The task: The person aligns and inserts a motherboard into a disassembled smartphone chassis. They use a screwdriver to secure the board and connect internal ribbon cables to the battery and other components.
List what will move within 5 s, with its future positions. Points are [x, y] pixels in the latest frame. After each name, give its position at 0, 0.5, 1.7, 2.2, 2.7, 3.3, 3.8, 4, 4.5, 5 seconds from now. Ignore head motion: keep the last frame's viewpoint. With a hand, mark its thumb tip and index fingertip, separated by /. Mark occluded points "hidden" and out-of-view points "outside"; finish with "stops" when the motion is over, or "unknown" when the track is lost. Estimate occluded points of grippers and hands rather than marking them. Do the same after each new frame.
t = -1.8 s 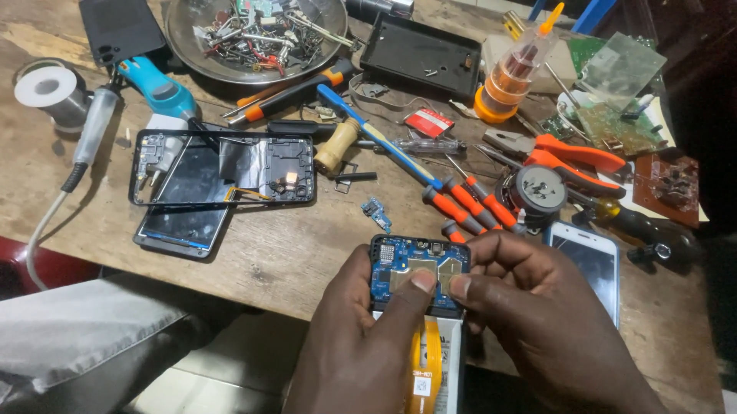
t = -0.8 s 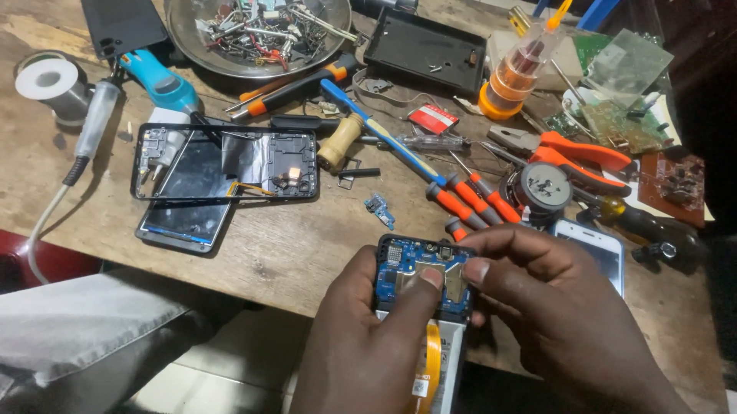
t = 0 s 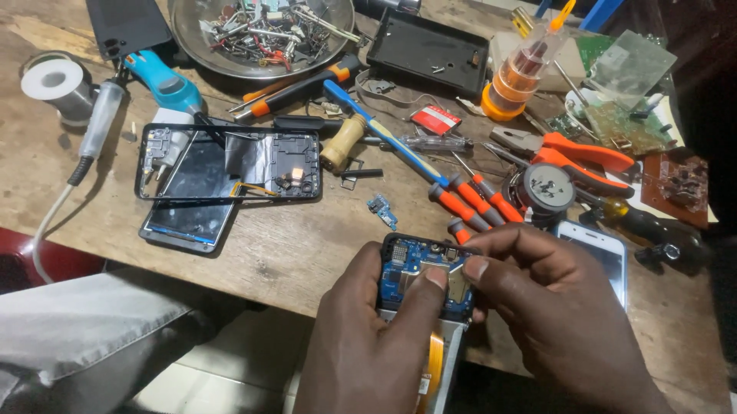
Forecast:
opened smartphone with blue motherboard, battery and orange ribbon cable: [421, 324] [420, 326] [350, 238] [345, 239] [381, 246] [412, 268] [412, 268] [405, 267] [411, 271] [427, 271]
left hand: [412, 110]/[412, 108] [388, 130]/[394, 118] [253, 6]/[311, 22] [272, 94]/[325, 87] [332, 192]/[369, 162] [385, 224]/[406, 198] [415, 245]/[421, 205] [407, 239]/[418, 202] [413, 243]/[421, 203] [466, 282]/[454, 207]
right hand: [447, 302]/[439, 259] [445, 309]/[437, 264] [424, 308]/[413, 249] [445, 307]/[430, 257] [443, 307]/[431, 265] [457, 278]/[449, 265] [452, 280]/[443, 267] [452, 278]/[447, 262] [457, 292]/[462, 266] [496, 249]/[496, 236]

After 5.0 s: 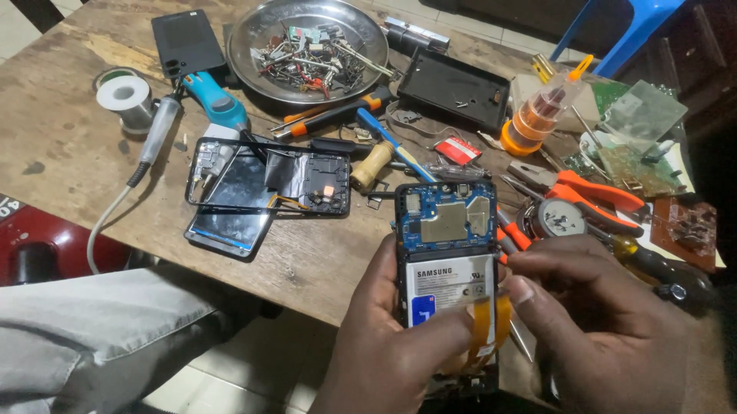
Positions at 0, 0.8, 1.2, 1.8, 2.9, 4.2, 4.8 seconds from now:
opened smartphone with blue motherboard, battery and orange ribbon cable: [448, 290] [471, 302] [466, 301] [468, 302] [474, 313] [459, 307] [454, 300]
left hand: [484, 302]/[474, 234] [546, 308]/[514, 209] [515, 340]/[494, 244] [546, 330]/[519, 216] [487, 349]/[489, 251] [465, 312]/[486, 259] [465, 286]/[477, 246]
right hand: [509, 275]/[511, 263] [510, 280]/[507, 270] [520, 273]/[515, 264] [507, 279]/[512, 269] [510, 292]/[538, 275] [530, 268]/[528, 273] [511, 279]/[494, 284]

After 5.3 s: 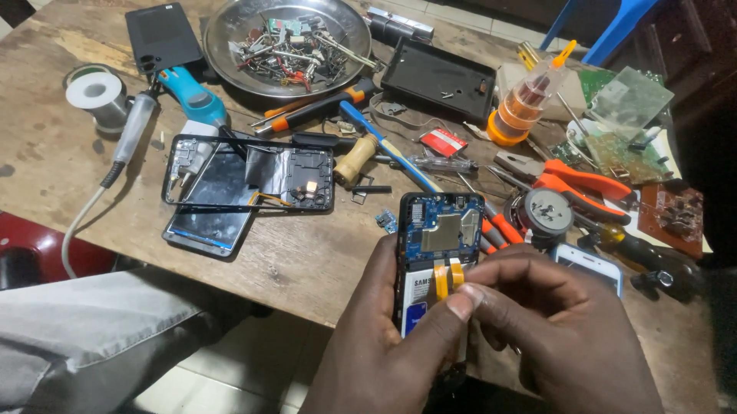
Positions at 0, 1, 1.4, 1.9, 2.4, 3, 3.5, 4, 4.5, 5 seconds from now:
opened smartphone with blue motherboard, battery and orange ribbon cable: [435, 290] [441, 285] [441, 286] [451, 288] [458, 295] [461, 298] [457, 292] [446, 293] stops
left hand: [461, 290]/[458, 241] [457, 326]/[450, 241] [448, 317]/[443, 245] [448, 321]/[460, 247] [451, 331]/[474, 256] [460, 332]/[481, 265] [459, 329]/[483, 258] [451, 323]/[451, 248] [445, 327]/[456, 257] [450, 313]/[460, 273]
right hand: [463, 296]/[465, 292] [465, 283]/[467, 292] [468, 279]/[471, 285] [475, 271]/[495, 271] [491, 279]/[544, 273] [491, 282]/[563, 282] [472, 288]/[533, 277] [456, 287]/[467, 255] [457, 293]/[466, 273] [462, 285]/[467, 268]

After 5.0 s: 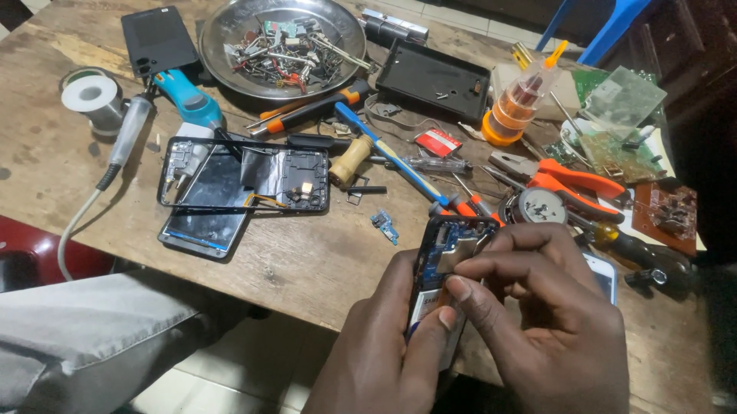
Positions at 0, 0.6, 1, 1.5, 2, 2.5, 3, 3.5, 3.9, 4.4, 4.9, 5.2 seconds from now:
opened smartphone with blue motherboard, battery and orange ribbon cable: [444, 293] [461, 293] [464, 299] [462, 310] [461, 313] [461, 316] [458, 319] [454, 315] [456, 314] [463, 312] stops
left hand: [444, 312]/[454, 272] [455, 307]/[476, 265] [458, 316]/[466, 289] [464, 324]/[464, 294] [460, 311]/[450, 302] [464, 301]/[464, 299] [466, 310]/[476, 290] [462, 322]/[484, 283] [462, 328]/[491, 271] [457, 348]/[491, 270] [472, 359]/[505, 261] [473, 349]/[499, 255]
right hand: [456, 283]/[461, 266] [473, 290]/[538, 225] [470, 296]/[493, 233] [475, 301]/[497, 243] [464, 294]/[479, 238] [473, 287]/[484, 231] [485, 275]/[496, 227] [477, 261]/[488, 217] [486, 263]/[495, 224] [500, 263]/[506, 228] [504, 262]/[507, 228] [497, 253]/[503, 218]

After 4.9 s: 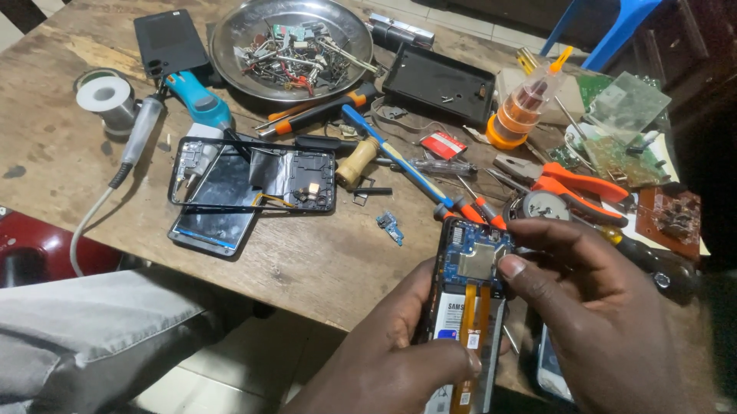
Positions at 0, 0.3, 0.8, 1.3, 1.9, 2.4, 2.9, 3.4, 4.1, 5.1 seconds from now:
opened smartphone with blue motherboard, battery and orange ribbon cable: [466, 315] [464, 314] [463, 317] [464, 319] [471, 313] [473, 315] [471, 315] [450, 303] [452, 298] [461, 313]
left hand: [471, 359]/[504, 263] [472, 350]/[498, 258] [491, 328]/[516, 243] [485, 329]/[512, 250] [462, 379]/[512, 258] [465, 388]/[520, 264] [465, 340]/[505, 264] [461, 312]/[490, 255] [457, 305]/[480, 265] [488, 315]/[502, 264]
right hand: [504, 265]/[507, 231] [497, 256]/[503, 221] [510, 274]/[515, 240] [511, 273]/[516, 238] [508, 262]/[507, 227] [510, 261]/[511, 225] [511, 262]/[511, 233] [475, 275]/[475, 259] [464, 286]/[464, 278] [474, 309]/[484, 308]

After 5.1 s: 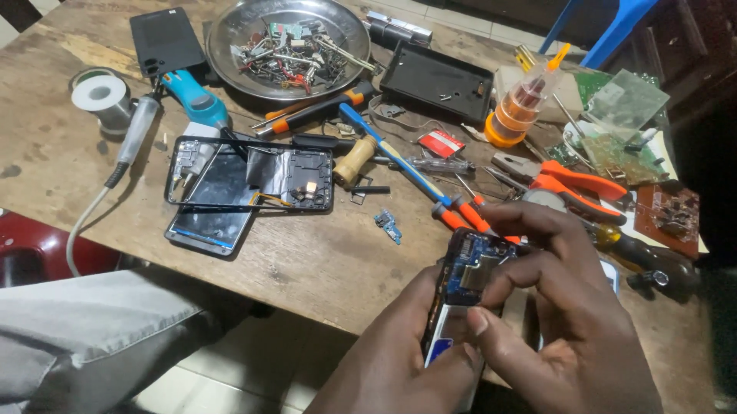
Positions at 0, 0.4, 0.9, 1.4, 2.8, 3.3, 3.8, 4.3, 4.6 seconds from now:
opened smartphone with blue motherboard, battery and orange ribbon cable: [462, 314] [449, 306] [450, 301] [447, 297] [447, 295] [452, 302] [448, 302] [451, 311] [439, 304]
left hand: [488, 317]/[502, 265] [466, 324]/[481, 278] [454, 313]/[482, 268] [447, 312]/[482, 267] [442, 326]/[474, 274] [451, 333]/[477, 285] [466, 309]/[485, 272] [467, 281]/[496, 255] [460, 278]/[489, 254]
right hand: [474, 310]/[484, 309] [488, 303]/[506, 311] [475, 291]/[477, 272] [469, 288]/[464, 273] [479, 289]/[480, 280] [478, 299]/[488, 296] [495, 291]/[500, 279] [508, 263]/[515, 233] [520, 256]/[528, 228]

